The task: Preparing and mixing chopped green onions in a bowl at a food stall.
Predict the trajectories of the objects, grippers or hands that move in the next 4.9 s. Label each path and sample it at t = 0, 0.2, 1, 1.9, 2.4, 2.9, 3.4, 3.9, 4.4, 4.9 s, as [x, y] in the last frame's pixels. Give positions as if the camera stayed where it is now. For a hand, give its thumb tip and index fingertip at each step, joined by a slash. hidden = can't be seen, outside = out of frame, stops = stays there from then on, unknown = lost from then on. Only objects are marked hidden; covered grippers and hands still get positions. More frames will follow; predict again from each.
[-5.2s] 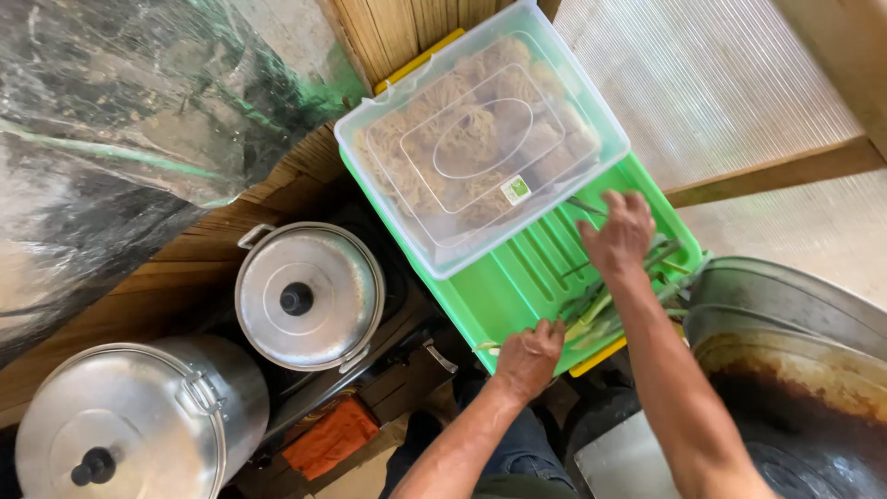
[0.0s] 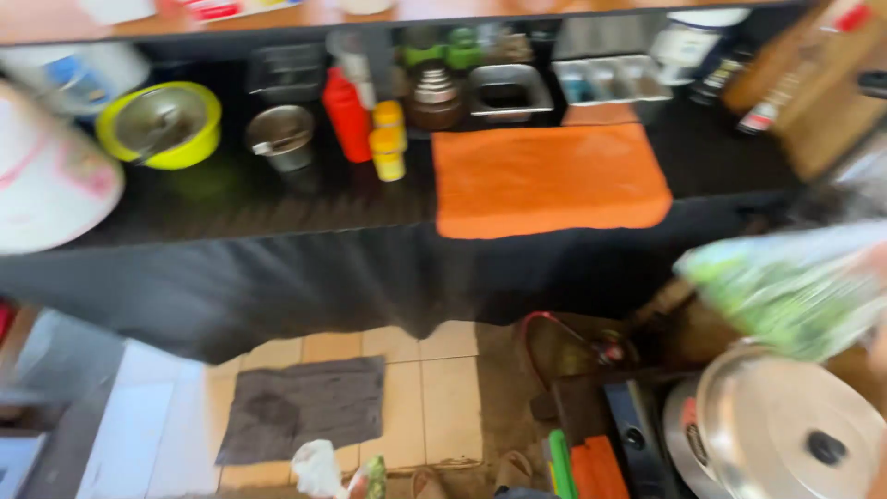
clear bag of chopped green onions: hidden outside [285, 368] [313, 181] [332, 132] [348, 169] [340, 211] [306, 135] [342, 107] [344, 101]
knotted clear bag of dark leafy greens: [776, 294] [538, 368] [397, 162] outside stops
small steel tongs: [277, 143] [277, 143] [277, 143] [277, 143] [267, 108] [92, 95] [128, 49] stops
right hand: [752, 307]/[757, 309] [603, 340]/[605, 338] [478, 156]/[478, 158] [340, 154]/[337, 163] [372, 97]/[364, 103] [372, 124]/[363, 131] [360, 143]/[349, 154] [352, 74]/[344, 82] [384, 87]/[389, 75] [387, 75]/[390, 61]

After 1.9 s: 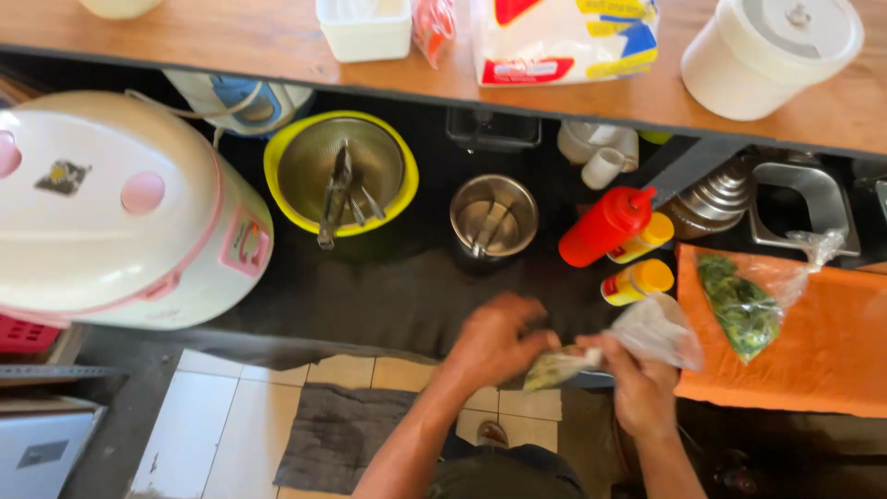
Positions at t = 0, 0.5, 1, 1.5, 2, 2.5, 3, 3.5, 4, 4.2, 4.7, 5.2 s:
clear bag of chopped green onions: [561, 367] [639, 351] [633, 382] [622, 454] [674, 444] [786, 457] [791, 444] [847, 476] [863, 480] [867, 482] [869, 494] [824, 466]
small steel tongs: [488, 229] [486, 223] [343, 324] [523, 423] stops
left hand: [555, 355]/[545, 329] [483, 252]/[482, 234] [350, 359]/[334, 353] [374, 382]/[345, 374] [681, 475]/[684, 433] [737, 458]/[763, 437] [737, 439]/[769, 437] outside/[854, 491] [715, 489]/[735, 428] [718, 488]/[739, 427] [767, 478]/[766, 420] [783, 435]/[789, 404]
right hand: [611, 343]/[594, 342] [734, 330]/[709, 326] [686, 331]/[661, 326] [670, 365]/[638, 362] [799, 382]/[754, 364] [884, 447]/outside outside outside/[845, 386] outside/[885, 396] outside outside [820, 495]/[826, 427]

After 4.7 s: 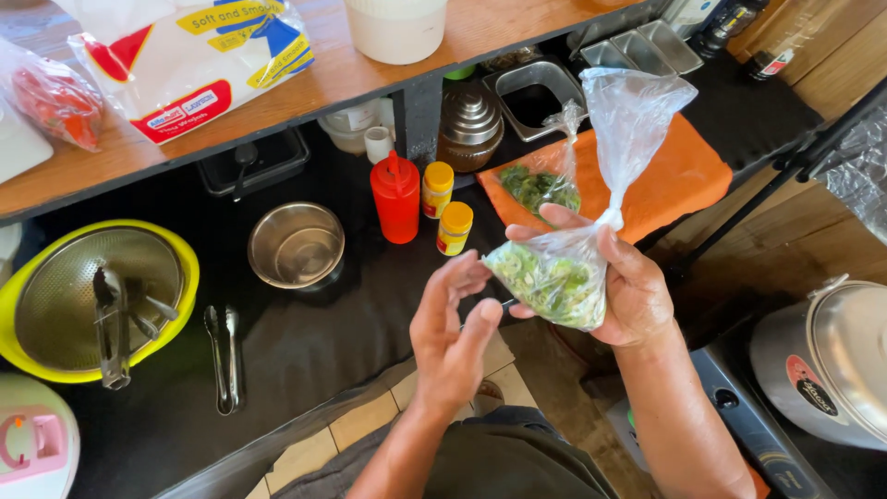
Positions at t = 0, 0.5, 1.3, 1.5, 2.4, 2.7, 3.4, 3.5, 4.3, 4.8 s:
clear bag of chopped green onions: [554, 277] [531, 276] [521, 274] [520, 276] [523, 275] [527, 273] [530, 270] [530, 272] [515, 284] [479, 285]
left hand: [499, 306]/[478, 264] [480, 268]/[478, 244] [482, 263]/[459, 224] [474, 258]/[471, 234] [467, 253]/[475, 233] [483, 269]/[472, 227] [500, 271]/[509, 279] [503, 272]/[512, 285] [526, 295]/[519, 271] [493, 301]/[489, 273]
right hand: [616, 229]/[545, 210] [549, 298]/[540, 248] [557, 300]/[535, 239] [564, 295]/[533, 238] [577, 250]/[547, 244] [578, 238]/[541, 242] [575, 270]/[555, 260] [577, 267]/[563, 258] [541, 301]/[544, 277] [517, 307]/[521, 294]

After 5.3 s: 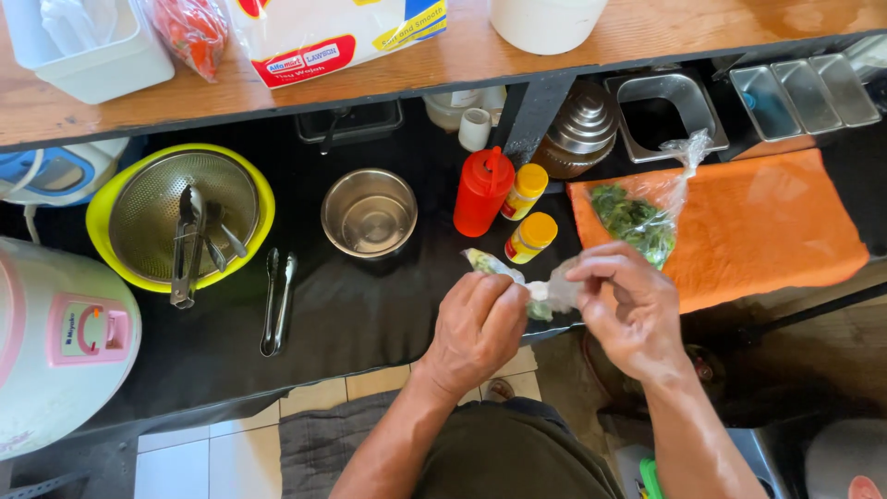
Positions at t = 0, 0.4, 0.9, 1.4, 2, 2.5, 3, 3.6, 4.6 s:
clear bag of chopped green onions: [516, 287] [513, 290] [511, 305] [501, 298] [501, 299] [489, 293] [503, 272] [481, 298] [480, 280]
left hand: [521, 303]/[525, 290] [516, 319]/[526, 299] [500, 299]/[501, 286] [497, 311]/[500, 273] [495, 308]/[494, 299] [502, 318]/[489, 315] [493, 284]/[497, 271] [479, 301]/[472, 282] [464, 281]/[462, 266]
right hand: [568, 301]/[565, 289] [544, 299]/[535, 290] [523, 299]/[519, 269] [496, 298]/[502, 259] [510, 295]/[510, 259] [505, 295]/[502, 263] [476, 316]/[476, 279] [480, 285]/[485, 275] [515, 259]/[505, 251]

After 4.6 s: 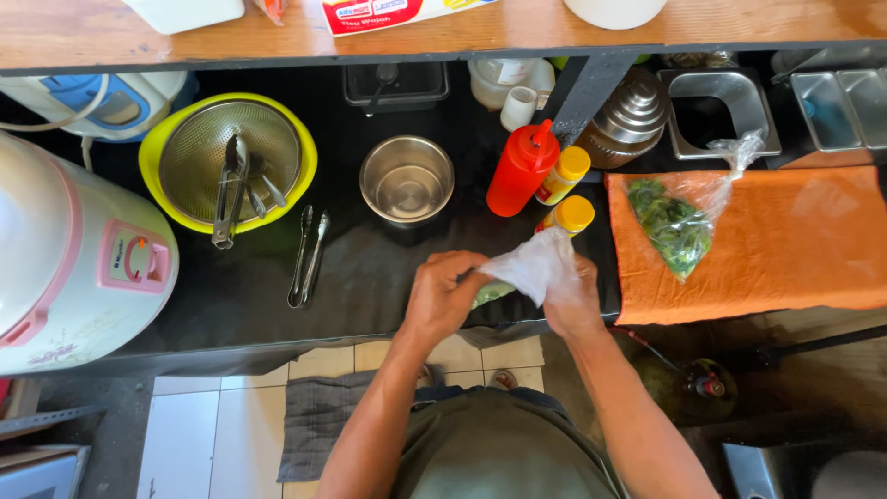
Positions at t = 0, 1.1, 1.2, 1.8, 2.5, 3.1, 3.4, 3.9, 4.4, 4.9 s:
clear bag of chopped green onions: [507, 281] [529, 295] [531, 298] [502, 294] [503, 292] [527, 270] [535, 274] [563, 287] [560, 283] [559, 280]
left hand: [491, 279]/[492, 264] [504, 297]/[507, 282] [499, 299]/[503, 279] [478, 291]/[470, 265] [467, 281]/[472, 261] [486, 266]/[516, 235] [503, 266]/[523, 241] [526, 274]/[550, 236] [532, 276]/[542, 274] [547, 281]/[538, 264]
right hand: [546, 265]/[536, 255] [575, 270]/[567, 259] [568, 266]/[558, 253] [524, 273]/[517, 269] [517, 268]/[507, 264] [539, 289]/[573, 239] [551, 295]/[562, 266] [567, 333]/[580, 243] [589, 299]/[587, 264] [569, 305]/[586, 259]

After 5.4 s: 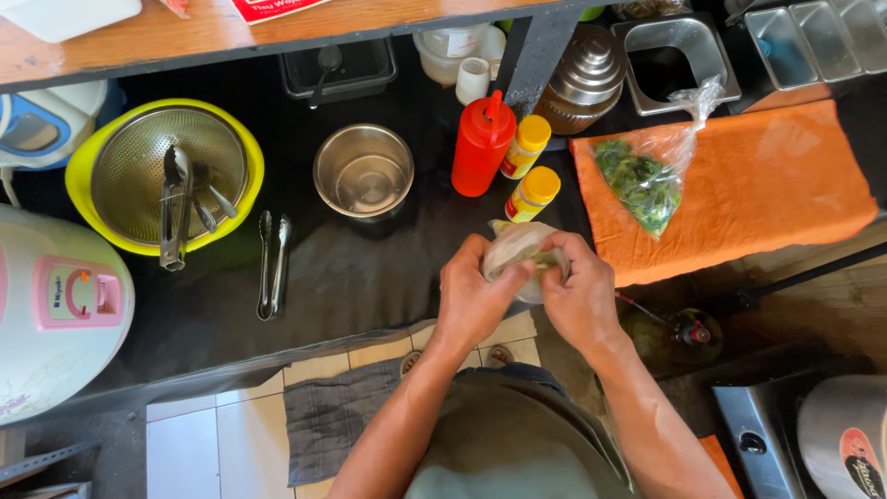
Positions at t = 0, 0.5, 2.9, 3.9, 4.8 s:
clear bag of chopped green onions: [527, 263] [530, 267] [594, 465] [548, 326] [589, 363]
left hand: [515, 261]/[501, 260] [509, 247]/[507, 241] unknown
right hand: [549, 266]/[547, 247] [564, 272]/[546, 239] [763, 480]/[739, 398] [591, 358]/[572, 287] [648, 408]/[627, 322]

